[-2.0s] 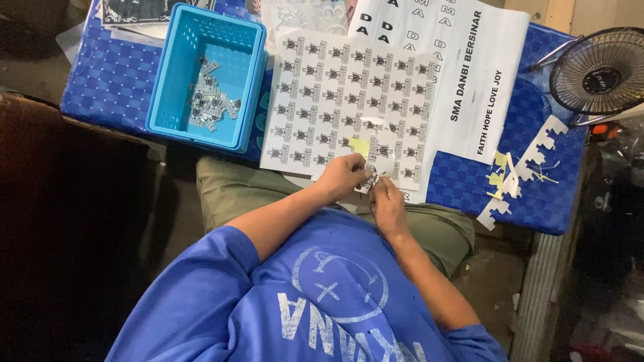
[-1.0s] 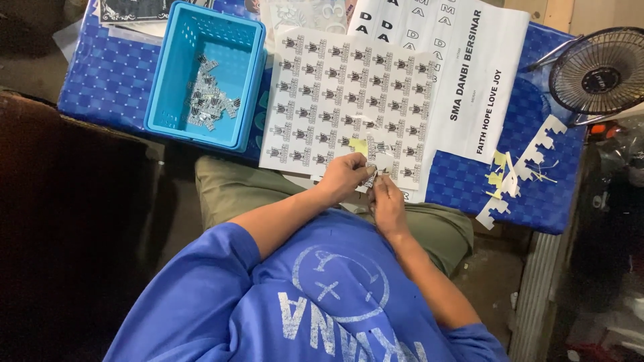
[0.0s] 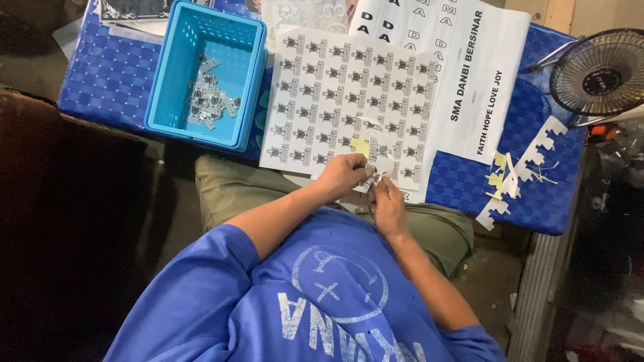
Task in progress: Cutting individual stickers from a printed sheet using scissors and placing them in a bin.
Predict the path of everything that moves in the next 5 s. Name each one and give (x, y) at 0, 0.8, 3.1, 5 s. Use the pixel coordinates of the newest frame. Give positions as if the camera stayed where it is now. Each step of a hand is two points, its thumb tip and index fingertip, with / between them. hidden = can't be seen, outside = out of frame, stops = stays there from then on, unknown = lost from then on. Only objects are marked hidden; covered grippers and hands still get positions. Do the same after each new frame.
small red-handled scissors: (372, 194) (374, 195) (391, 185) (389, 181)
printed sticker strip with yellow backing: (378, 161) (379, 162) (358, 179) (364, 173)
right hand: (376, 184)/(371, 198) (382, 182)/(370, 193) (383, 181)/(382, 187) (380, 180)/(379, 183)

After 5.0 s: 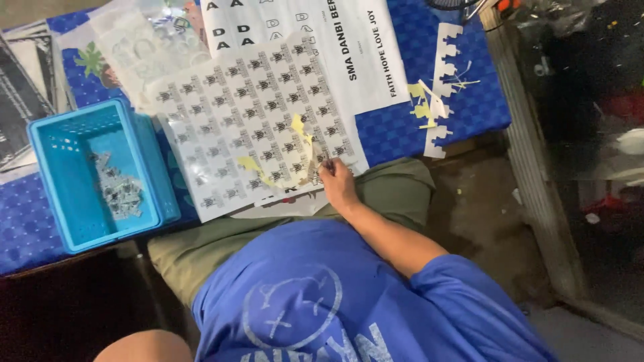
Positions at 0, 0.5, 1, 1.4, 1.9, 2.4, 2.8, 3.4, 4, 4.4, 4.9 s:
small red-handled scissors: (328, 167) (325, 166) (330, 163) (321, 161) (318, 168) (302, 199) (305, 200) stops
printed sticker strip with yellow backing: (302, 173) (298, 173) (305, 166) (293, 167) (291, 163) (295, 163) (291, 166) (289, 169) stops
right hand: (319, 171)/(320, 174) (318, 171)/(321, 177) (320, 165)/(322, 174) (308, 166)/(310, 172) (305, 173)/(308, 176) (302, 190)/(300, 210) (303, 189)/(301, 212) (304, 186)/(303, 209) (302, 186)/(302, 211) (303, 192)/(300, 206) (304, 191)/(300, 208)

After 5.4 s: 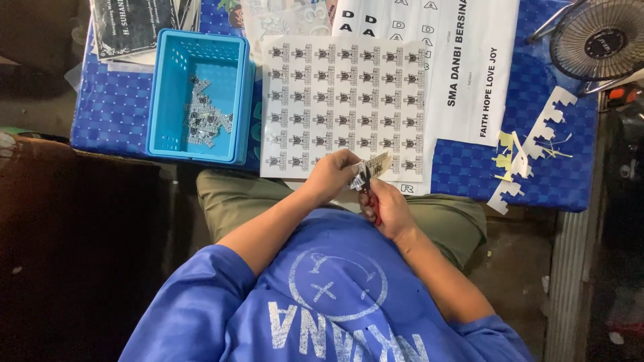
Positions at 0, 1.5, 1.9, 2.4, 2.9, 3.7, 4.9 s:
printed sticker strip with yellow backing: (372, 167) (373, 163) (372, 162) (370, 162) (370, 160) (363, 156) (362, 157)

